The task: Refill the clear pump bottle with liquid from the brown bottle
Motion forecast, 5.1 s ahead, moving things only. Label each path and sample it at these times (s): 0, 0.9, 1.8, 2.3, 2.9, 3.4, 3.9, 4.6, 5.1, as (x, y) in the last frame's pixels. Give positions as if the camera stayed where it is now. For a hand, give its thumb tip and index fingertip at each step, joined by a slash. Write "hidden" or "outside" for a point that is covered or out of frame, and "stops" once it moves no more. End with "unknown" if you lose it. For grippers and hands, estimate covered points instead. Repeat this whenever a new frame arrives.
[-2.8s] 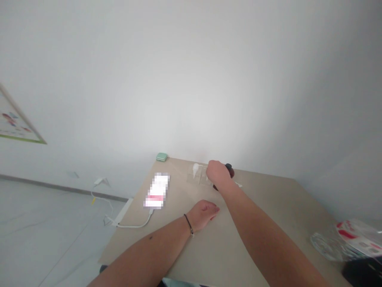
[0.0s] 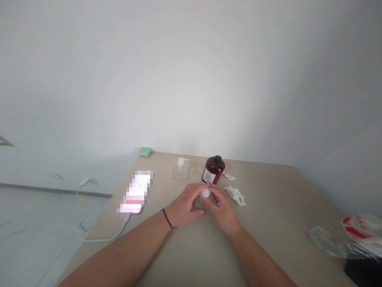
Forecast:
large crumpled white tissue: (236, 195) (236, 195) (236, 195) (236, 195) (236, 195) (236, 195) (244, 198) stops
right hand: (203, 197)/(202, 190) (204, 196)/(204, 192) (204, 196)/(207, 193) (203, 196)/(205, 192) (204, 196)/(204, 193) (207, 196)/(205, 192) (220, 188)/(214, 191) (204, 196)/(203, 189) (204, 198)/(204, 191)

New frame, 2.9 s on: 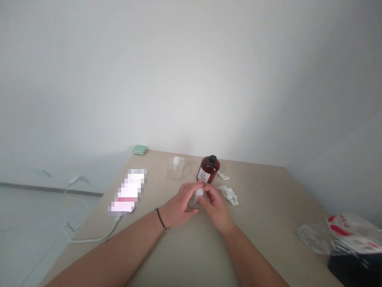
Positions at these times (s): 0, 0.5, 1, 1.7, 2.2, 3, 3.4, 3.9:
large crumpled white tissue: (229, 195) (229, 195) (238, 197) stops
right hand: (199, 195)/(199, 192) (202, 195)/(200, 191) (215, 187)/(208, 190) (198, 195)/(198, 188) (198, 197)/(199, 190) (198, 197)/(200, 192) (198, 197)/(199, 191) (199, 196)/(199, 188)

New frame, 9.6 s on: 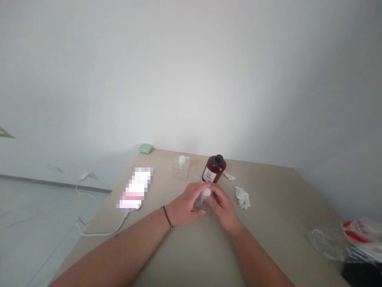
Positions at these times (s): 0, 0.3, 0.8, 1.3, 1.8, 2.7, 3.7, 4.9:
white pump head: (207, 193) (207, 192) (207, 193) (207, 192) (207, 192) (207, 193) (206, 191) (210, 185)
left hand: (206, 212)/(211, 184) (206, 212)/(211, 184) (206, 212)/(210, 185) (207, 213)/(210, 184) (207, 213)/(210, 184) (205, 212)/(210, 184) (204, 211)/(210, 182) (206, 217)/(198, 172)
right hand: (206, 197)/(204, 188) (206, 196)/(204, 189) (206, 197)/(204, 187) (206, 196)/(205, 188) (207, 196)/(204, 187) (206, 196)/(204, 186) (208, 193)/(204, 185) (208, 186)/(207, 183)

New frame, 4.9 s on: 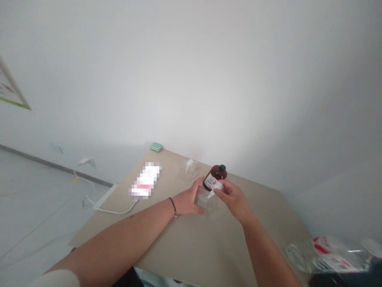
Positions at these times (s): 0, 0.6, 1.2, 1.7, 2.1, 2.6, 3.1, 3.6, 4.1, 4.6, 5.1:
clear square bottle: (206, 201) (206, 201) (207, 202) (205, 200) (193, 191) (192, 191) (194, 190) (202, 182) stops
white pump head: (217, 187) (231, 190) (228, 190) stops
brown bottle with black cap: (215, 177) (215, 177) (215, 177) (215, 177) (215, 177) (215, 177) (215, 177) (215, 178) (222, 175) (223, 212) (205, 213)
left hand: (205, 215)/(203, 176) (206, 216)/(204, 178) (206, 215)/(204, 180) (203, 211)/(204, 180) (190, 200)/(194, 172) (189, 199)/(193, 172) (191, 198)/(191, 168) (190, 197)/(192, 170) (190, 198)/(195, 172) (194, 197)/(199, 174) (196, 187)/(201, 173)
right hand: (214, 188)/(212, 186) (230, 192)/(228, 186) (228, 197)/(221, 188) (229, 198)/(221, 186) (228, 196)/(223, 186) (231, 196)/(226, 184) (232, 195)/(230, 185) (219, 165)/(221, 163) (228, 161)/(228, 163) (228, 193)/(230, 198) (210, 196)/(211, 200)

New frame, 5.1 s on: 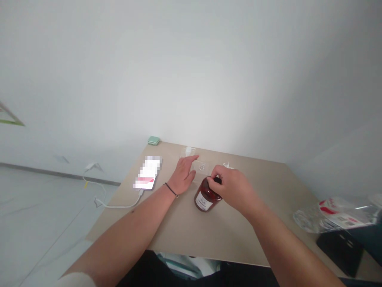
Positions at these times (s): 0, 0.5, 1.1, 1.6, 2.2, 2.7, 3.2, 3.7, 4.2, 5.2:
left hand: (196, 172)/(199, 158) (218, 202)/(211, 173) (215, 201)/(209, 176) stops
right hand: (210, 178)/(212, 182) (208, 176)/(210, 176) (208, 181)/(206, 176) (216, 181)/(214, 171) (221, 180)/(215, 172) (220, 180)/(214, 172) (221, 180)/(214, 172) (220, 180)/(214, 172) (221, 180)/(214, 172) (216, 181)/(211, 172)

